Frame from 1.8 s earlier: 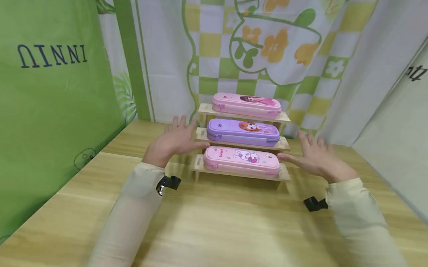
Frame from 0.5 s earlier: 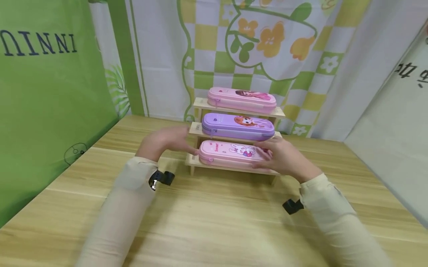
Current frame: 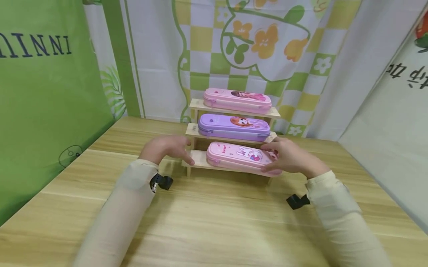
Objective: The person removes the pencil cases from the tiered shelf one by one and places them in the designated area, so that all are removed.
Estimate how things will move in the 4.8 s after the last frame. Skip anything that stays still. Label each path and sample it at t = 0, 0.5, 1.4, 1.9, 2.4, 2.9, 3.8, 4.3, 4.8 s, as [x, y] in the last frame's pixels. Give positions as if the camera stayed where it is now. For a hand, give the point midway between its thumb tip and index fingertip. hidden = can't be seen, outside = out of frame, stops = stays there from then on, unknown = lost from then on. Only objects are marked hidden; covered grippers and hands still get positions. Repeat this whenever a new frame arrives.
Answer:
pink pencil case with bunny: [243, 158] [268, 161] [317, 167] [312, 167] [295, 165] [283, 164] stops
purple pencil case with cartoon girl: [234, 127] [234, 127] [234, 127] [234, 127] [234, 127] [234, 127] [234, 127] [234, 127] [273, 134]
right hand: [263, 159] [286, 165] [337, 169] [327, 170] [297, 166] [286, 161] [275, 129] [264, 126] [306, 133]

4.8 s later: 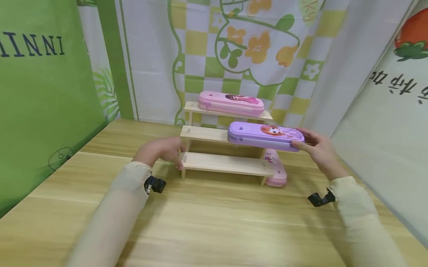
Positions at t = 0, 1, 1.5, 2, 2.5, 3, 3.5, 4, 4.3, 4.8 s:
purple pencil case with cartoon girl: [265, 136] [310, 146] [310, 152] [299, 157] [292, 158] stops
pink pencil case with princess: [231, 103] [231, 103] [231, 103] [231, 103] [231, 103] [231, 103] [231, 103] [231, 105] [232, 106] [257, 115]
right hand: [296, 135] [337, 146] [333, 151] [312, 164] [300, 169] [297, 145] [267, 105] [257, 103] [259, 105] [282, 115]

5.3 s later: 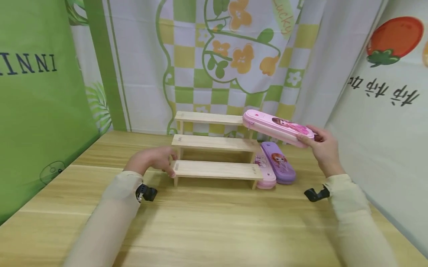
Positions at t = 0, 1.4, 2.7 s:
pink pencil case with princess: [279, 128] [305, 157] [295, 159]
right hand: [304, 130] [324, 159] [307, 160]

